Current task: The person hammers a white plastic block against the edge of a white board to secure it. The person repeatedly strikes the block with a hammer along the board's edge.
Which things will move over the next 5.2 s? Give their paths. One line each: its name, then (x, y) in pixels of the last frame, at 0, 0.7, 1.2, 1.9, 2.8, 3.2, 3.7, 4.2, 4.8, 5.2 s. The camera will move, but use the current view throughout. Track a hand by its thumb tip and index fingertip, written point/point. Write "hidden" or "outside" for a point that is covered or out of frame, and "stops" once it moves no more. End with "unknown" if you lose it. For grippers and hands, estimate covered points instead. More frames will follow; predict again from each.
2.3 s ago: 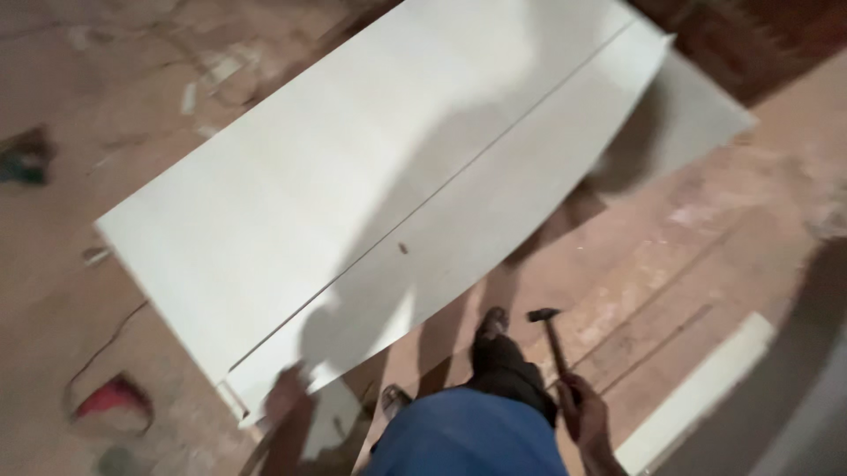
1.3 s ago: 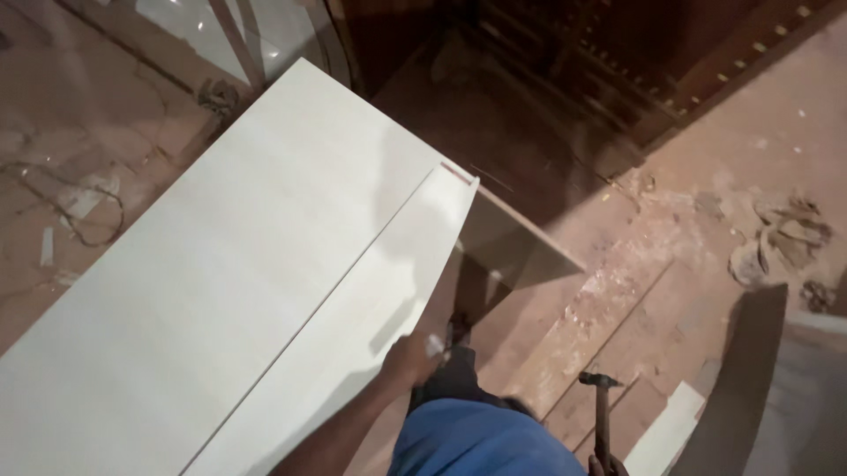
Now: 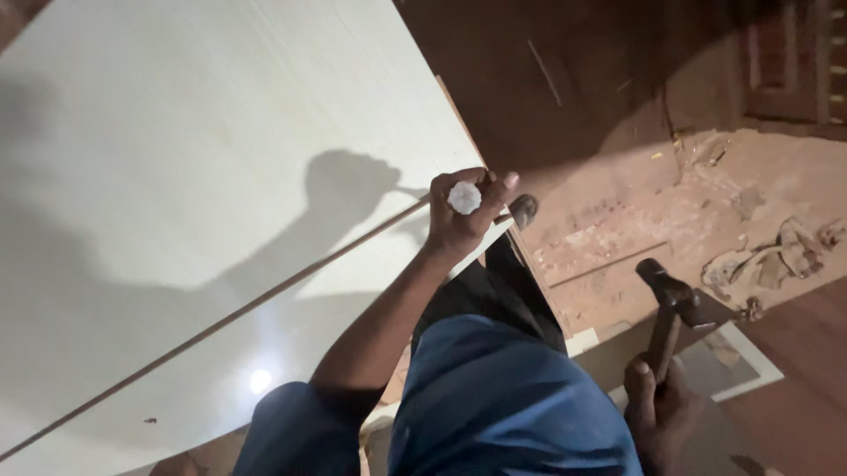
wooden-handled hammer: (666, 333) (661, 328) (652, 335) (644, 339) (619, 303) (592, 293) (589, 283) (600, 289) (586, 304) (583, 290)
chisel with white plastic handle end: (463, 198) (487, 206) (486, 208) (484, 207) (482, 213) (496, 208) (516, 229) (509, 228) (517, 238) (514, 236)
left hand: (513, 180)/(494, 210) (534, 191)/(503, 216) (536, 193)/(492, 220) (533, 194)/(496, 224) (513, 214)/(524, 208) (552, 202)/(535, 217) (566, 221)/(530, 241) (555, 222)/(521, 242) (564, 226)/(529, 245) (554, 228)/(537, 237)
right hand: (644, 359)/(635, 368) (641, 364)/(634, 374) (636, 364)/(631, 374) (627, 368)/(625, 376) (665, 369)/(677, 349) (645, 362)/(659, 340) (639, 352)/(660, 342) (636, 364)/(653, 342) (603, 353)/(622, 341) (609, 342)/(627, 334)

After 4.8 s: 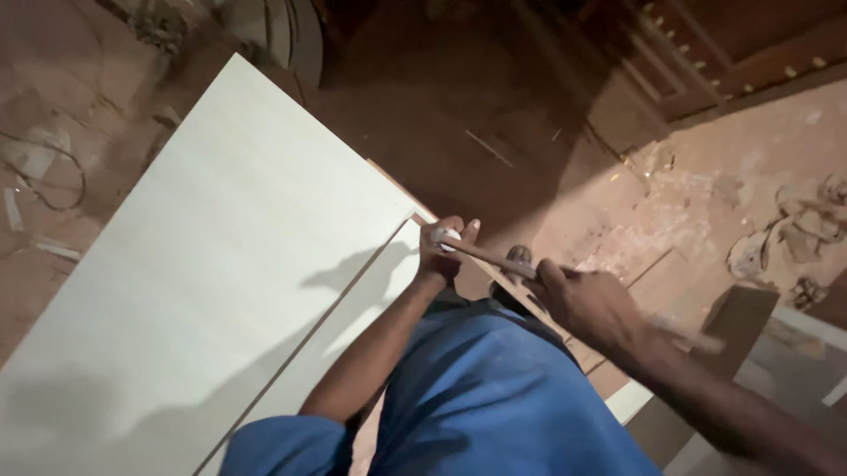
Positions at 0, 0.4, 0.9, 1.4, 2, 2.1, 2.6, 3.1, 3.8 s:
wooden-handled hammer: (503, 263) (506, 259) (598, 261) (596, 269) (591, 261) (589, 261) (572, 258) (567, 262) (512, 241)
chisel with white plastic handle end: (446, 239) (442, 237) (401, 222) (392, 212) (409, 209) (408, 209) (420, 203) (425, 187) (426, 208)
left hand: (478, 219)/(456, 241) (468, 221)/(459, 233) (418, 194)/(417, 224) (418, 192)/(412, 217) (434, 188)/(419, 218) (435, 190)/(423, 220) (445, 183)/(425, 214) (449, 168)/(434, 199) (450, 190)/(433, 219)
right hand: (530, 297)/(545, 285) (542, 292)/(557, 284) (600, 313)/(606, 322) (594, 314)/(602, 330) (590, 307)/(596, 325) (590, 306)/(595, 325) (577, 300)/(581, 321) (574, 306)/(579, 319) (545, 287)/(548, 280)

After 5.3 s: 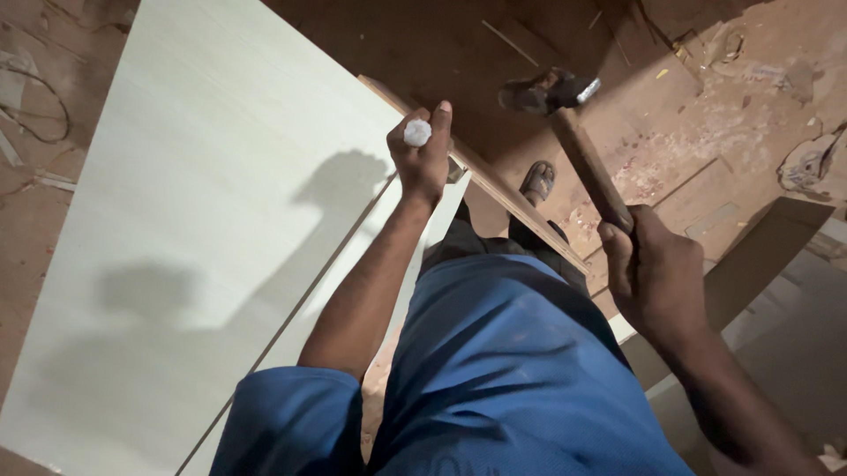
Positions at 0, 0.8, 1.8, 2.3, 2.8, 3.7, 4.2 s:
wooden-handled hammer: (577, 145) (527, 169) (493, 176) (537, 145) (532, 147) (638, 64) (543, 150)
chisel with white plastic handle end: (418, 134) (430, 146) (434, 156) (432, 111) (419, 126) (433, 144) (429, 151)
left hand: (446, 106)/(430, 146) (457, 129)/(452, 147) (466, 130)/(446, 162) (462, 97)/(461, 111) (448, 103)/(436, 132) (463, 122)/(445, 159) (459, 124)/(442, 157)
right hand: (606, 226)/(618, 233) (574, 235)/(584, 223) (567, 232)/(589, 216) (587, 223)/(603, 210) (577, 221)/(596, 217) (631, 191)/(641, 199) (571, 220)/(589, 200)

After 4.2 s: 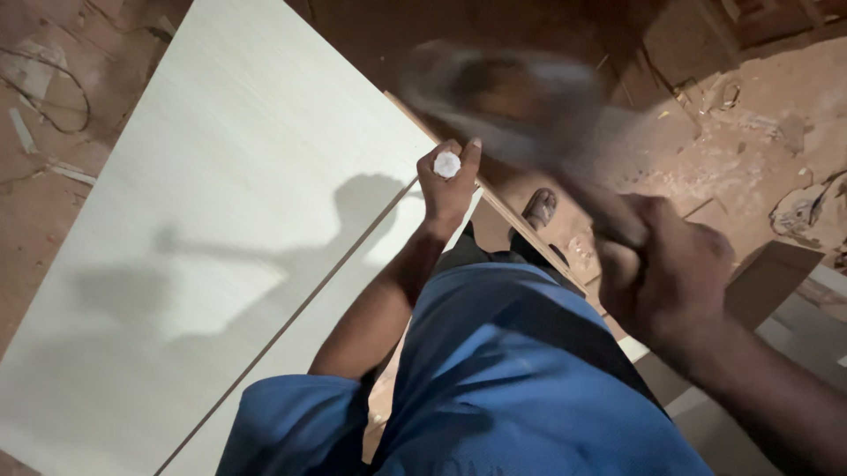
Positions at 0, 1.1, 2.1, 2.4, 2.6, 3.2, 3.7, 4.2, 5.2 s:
wooden-handled hammer: (562, 165) (515, 202) (525, 213) (608, 201) (613, 209) (611, 200) (605, 198) (584, 194) (565, 194)
chisel with white plastic handle end: (447, 164) (466, 196) (435, 174) (481, 197) (403, 140) (426, 156) (425, 171) (452, 171) (445, 156)
left hand: (477, 142)/(460, 171) (496, 180)/(492, 190) (470, 159)/(462, 179) (493, 179)/(493, 179) (435, 114)/(421, 151) (457, 139)/(443, 166) (454, 149)/(439, 174) (485, 153)/(463, 174) (476, 143)/(459, 169)
right hand: (585, 229)/(601, 214) (577, 259)/(592, 247) (567, 265)/(584, 257) (608, 262)/(619, 274) (609, 268)/(616, 283) (604, 255)/(611, 278) (605, 251)/(612, 273) (592, 247)/(608, 256) (580, 250)/(592, 254)

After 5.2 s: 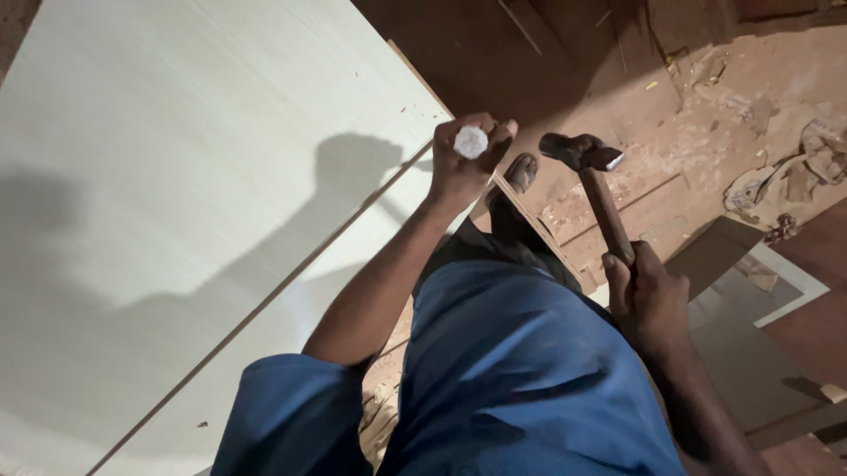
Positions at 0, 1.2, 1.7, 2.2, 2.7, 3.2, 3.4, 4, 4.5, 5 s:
wooden-handled hammer: (598, 194) (539, 214) (622, 268) (652, 244) (622, 235) (551, 232) (539, 218) (620, 217) (596, 219) (539, 224)
chisel with white plastic handle end: (471, 141) hidden (454, 159) (448, 167) (457, 172) (478, 163) (488, 184) (460, 159) (467, 161) (493, 183)
left hand: (511, 130)/(487, 159) (510, 157)/(495, 158) (492, 135)/(467, 169) (489, 143)/(459, 178) (498, 147)/(466, 178) (516, 149)/(496, 174) (523, 164)/(488, 189) (503, 138)/(466, 168) (508, 145)/(478, 173) (524, 163)/(502, 186)
right hand: (610, 258)/(619, 262) (607, 280)/(627, 268) (657, 313)/(681, 288) (647, 298)/(657, 299) (630, 294)/(644, 292) (602, 282)/(621, 270) (604, 277)/(630, 272) (643, 287)/(654, 277) (624, 284)/(638, 276) (599, 278)/(624, 273)

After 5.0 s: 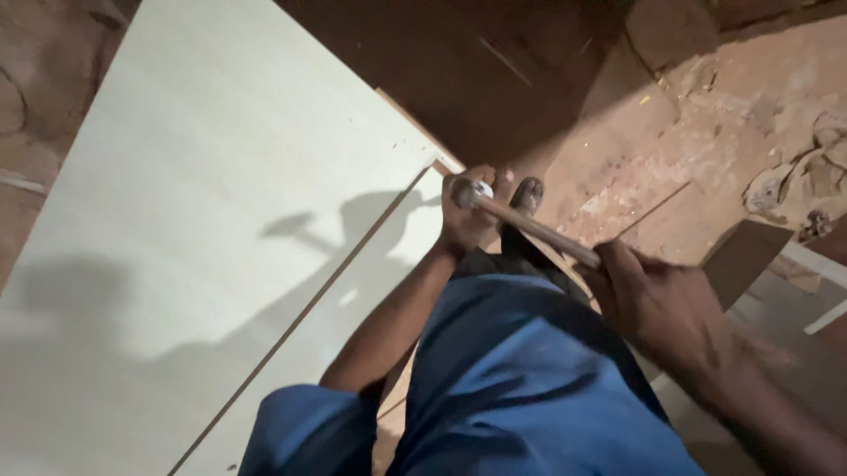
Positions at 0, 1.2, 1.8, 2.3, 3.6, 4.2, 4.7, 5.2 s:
wooden-handled hammer: (524, 223) (580, 217) (540, 226) (580, 227) (624, 213) (533, 218) (585, 195) (619, 206)
chisel with white plastic handle end: (482, 192) (452, 171) (473, 184) (462, 191) (451, 174) (452, 170) (453, 168) (512, 158)
left hand: (509, 171)/(491, 194) (489, 147)/(461, 180) (515, 163)/(483, 190) (485, 157)/(474, 189) (485, 145)/(468, 177) (506, 160)/(483, 191) (489, 165)/(487, 156) (558, 163)/(518, 170)
right hand: (586, 269)/(611, 263) (613, 277)/(626, 266) (596, 277)/(611, 262) (615, 283)/(629, 273) (634, 274)/(641, 279) (585, 267)/(600, 253) (607, 265)/(622, 263) (622, 277)/(626, 288)

